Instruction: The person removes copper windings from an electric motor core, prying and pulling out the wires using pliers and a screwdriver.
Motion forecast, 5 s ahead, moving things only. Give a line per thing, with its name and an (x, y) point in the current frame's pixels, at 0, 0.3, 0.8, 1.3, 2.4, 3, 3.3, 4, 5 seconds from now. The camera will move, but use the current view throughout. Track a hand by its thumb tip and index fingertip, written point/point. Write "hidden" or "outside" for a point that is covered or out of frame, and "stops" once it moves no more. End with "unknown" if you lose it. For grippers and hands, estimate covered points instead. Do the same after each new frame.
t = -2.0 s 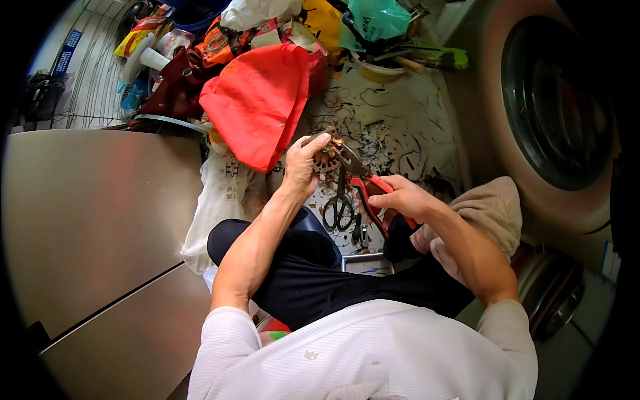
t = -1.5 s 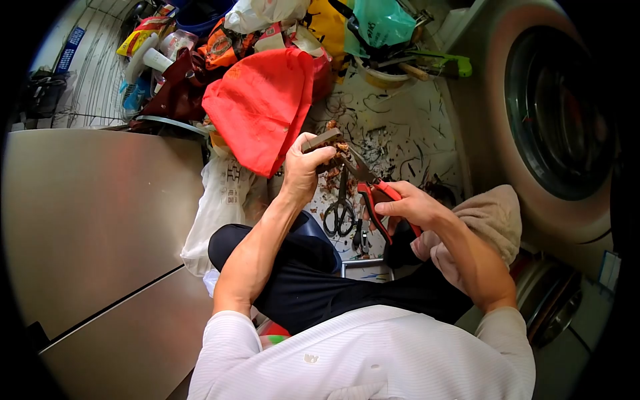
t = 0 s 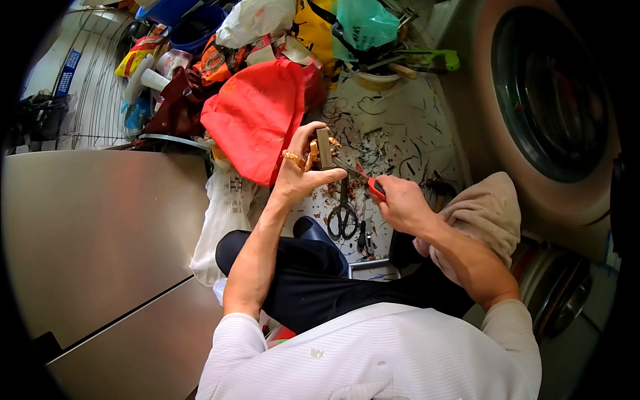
square metal motor core with copper windings: (323, 150) (323, 149) (322, 155) (325, 161) (319, 163) (322, 165) (322, 161) (330, 169) (334, 166)
red and black pliers: (371, 185) (371, 180) (375, 183) (378, 177) (381, 188) (371, 207) (372, 207) (357, 233) (351, 238)
left hand: (345, 177)/(328, 128) (352, 174)/(323, 124) (350, 182)/(323, 131) (344, 175)/(325, 132) (306, 142)/(336, 134) (336, 163)/(348, 150) (345, 168)/(338, 147) (338, 162)/(341, 151) (322, 154)/(344, 145)
right hand: (376, 196)/(379, 188) (383, 195)/(380, 182) (387, 198)/(383, 184) (398, 190)/(386, 171) (387, 207)/(391, 208) (371, 223)/(375, 228) (369, 217)/(370, 226) (352, 241)/(351, 260) (350, 244)/(332, 269)

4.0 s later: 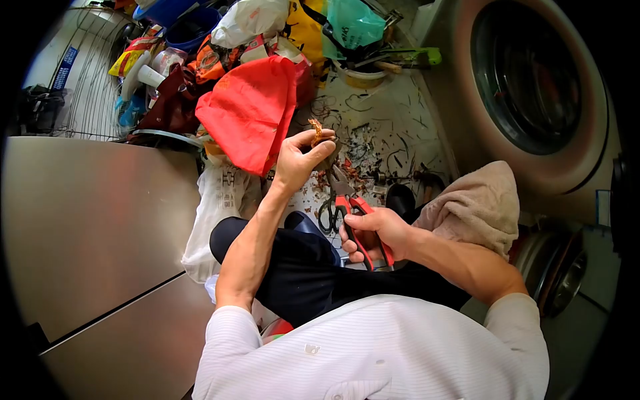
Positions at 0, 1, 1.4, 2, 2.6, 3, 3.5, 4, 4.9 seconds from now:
square metal motor core with copper windings: (323, 150) (327, 145) (309, 139) (315, 148) (318, 152) (321, 153) (321, 153) (321, 150) (327, 178)
red and black pliers: (351, 208) (346, 208) (349, 204) (363, 177) (364, 179) (361, 180) (355, 195) (363, 189) (369, 214)
left hand: (331, 142)/(332, 133) (316, 133)/(336, 126) (282, 118)/(317, 114) (285, 120)/(323, 122) (288, 120)/(329, 126) (293, 123)/(329, 128) (291, 127)/(335, 131) (299, 128)/(333, 120) (313, 166)/(347, 174)
right hand: (346, 216)/(346, 235) (346, 214)/(329, 240) (343, 228)/(340, 232) (368, 196)/(371, 172) (364, 197)/(363, 170) (365, 194)/(361, 168) (354, 211)/(349, 213) (359, 202)/(349, 201) (374, 233)/(375, 228)

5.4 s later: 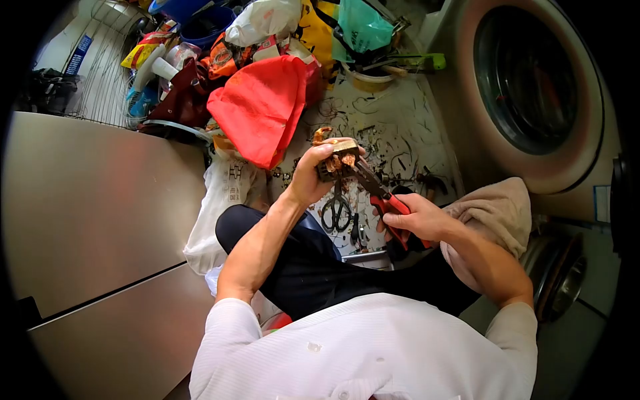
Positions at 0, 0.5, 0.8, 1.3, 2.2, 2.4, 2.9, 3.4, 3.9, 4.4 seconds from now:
square metal motor core with copper windings: (339, 160) (321, 137) (331, 143) (344, 158) (351, 176) (350, 170) (347, 166) (338, 158) (338, 159) (333, 162)
red and black pliers: (383, 201) (384, 183) (390, 160) (391, 162) (388, 185) (383, 182) (377, 180) (383, 163) (375, 152) (367, 170)
left hand: (327, 145)/(354, 141) (331, 140)/(324, 116) (354, 164)/(331, 119) (361, 177)/(351, 133) (358, 192)/(363, 162) (361, 186)/(356, 159) (365, 171)/(347, 154) (317, 125)/(348, 139) (319, 130)/(350, 139) (325, 138)/(337, 144)
right hand: (383, 219)/(378, 216) (385, 201)/(385, 180) (405, 177)/(398, 146) (407, 179)/(403, 149) (402, 187)/(399, 180) (396, 191)/(395, 182) (391, 186)/(392, 178) (398, 177)/(397, 161) (393, 159)/(391, 143) (375, 188)/(380, 178)

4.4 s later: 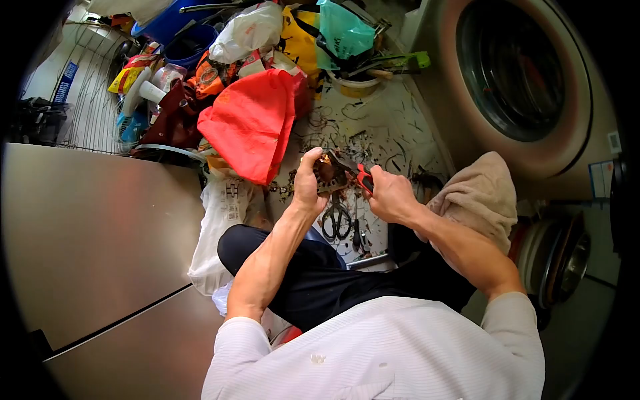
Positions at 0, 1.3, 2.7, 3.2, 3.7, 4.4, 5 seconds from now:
square metal motor core with copper windings: (329, 173) (329, 167) (334, 153) (336, 156) (338, 152) (327, 161) (331, 156)
red and black pliers: (363, 177) (367, 168) (377, 169) (379, 171) (376, 175) (362, 194) (362, 188)
left hand: (319, 149)/(331, 154) (310, 141)/(337, 143) (329, 145)/(344, 139) (328, 139)/(348, 141) (338, 143)/(347, 144) (317, 147)/(331, 152) (316, 141)/(340, 143)
right hand: (373, 194)/(377, 183) (378, 181)/(378, 174) (393, 178)/(387, 167) (395, 182)/(392, 176) (393, 187)/(391, 179) (358, 215)/(365, 214) (361, 203)/(352, 207)

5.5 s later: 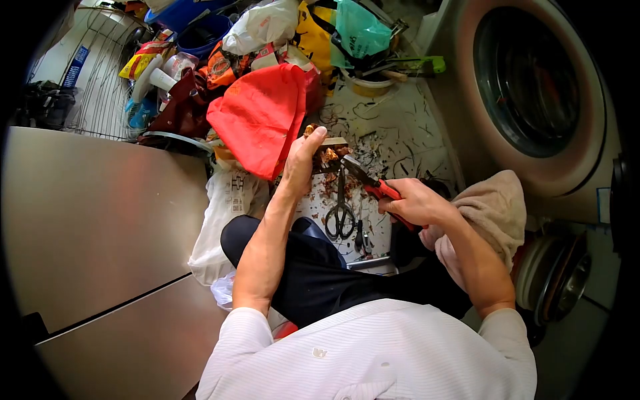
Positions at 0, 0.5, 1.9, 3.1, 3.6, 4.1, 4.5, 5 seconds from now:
square metal motor core with copper windings: (329, 156) (334, 161) (345, 171) (333, 145) (336, 144) (333, 141) (325, 141) (322, 140)
red and black pliers: (378, 188) (374, 192) (374, 212) (346, 196) (342, 193) (335, 191) (327, 192) (328, 191)
left hand: (319, 128)/(334, 142) (350, 151)/(334, 165) (343, 155)/(356, 165) (307, 127)/(342, 118) (308, 128)/(336, 113) (304, 128)/(336, 110) (295, 128)/(326, 109) (297, 130)/(326, 109)
right hand: (381, 206)/(387, 204) (383, 207)/(384, 199) (375, 225)/(372, 233) (348, 205)/(332, 207) (347, 199)/(328, 210) (328, 206)/(325, 213) (327, 211)/(309, 212) (328, 204)/(315, 224)

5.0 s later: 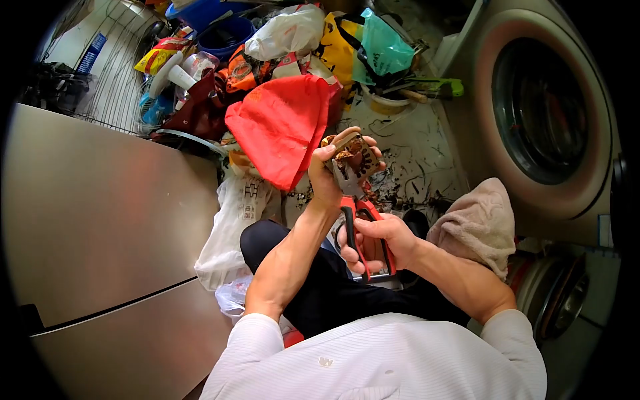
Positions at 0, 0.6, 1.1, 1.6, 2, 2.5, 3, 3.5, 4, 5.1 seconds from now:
square metal motor core with copper windings: (353, 158) (353, 155) (349, 157) (362, 169) (372, 183) (360, 185) (364, 198) (335, 175) (318, 159) (301, 150)
red and black pliers: (357, 209) (380, 212) (394, 226) (411, 160) (413, 149) (392, 153) (370, 147) (415, 162) (385, 187) (386, 240)
left hand: (329, 146)/(358, 128) (350, 173)/(360, 139) (362, 181)/(354, 137) (376, 193)/(359, 134) (363, 169)/(357, 143) (346, 160)/(361, 153) (355, 176)/(371, 171) (312, 162)/(335, 153) (293, 152)/(308, 143) (274, 147)/(284, 133)
right hand: (356, 222)/(342, 239) (381, 233)/(368, 238) (398, 254)/(380, 248) (390, 185)/(391, 181) (391, 179)/(393, 174) (372, 185)/(375, 179) (359, 176)/(368, 179) (395, 165)/(383, 159) (382, 203)/(387, 210) (361, 248)/(374, 244)

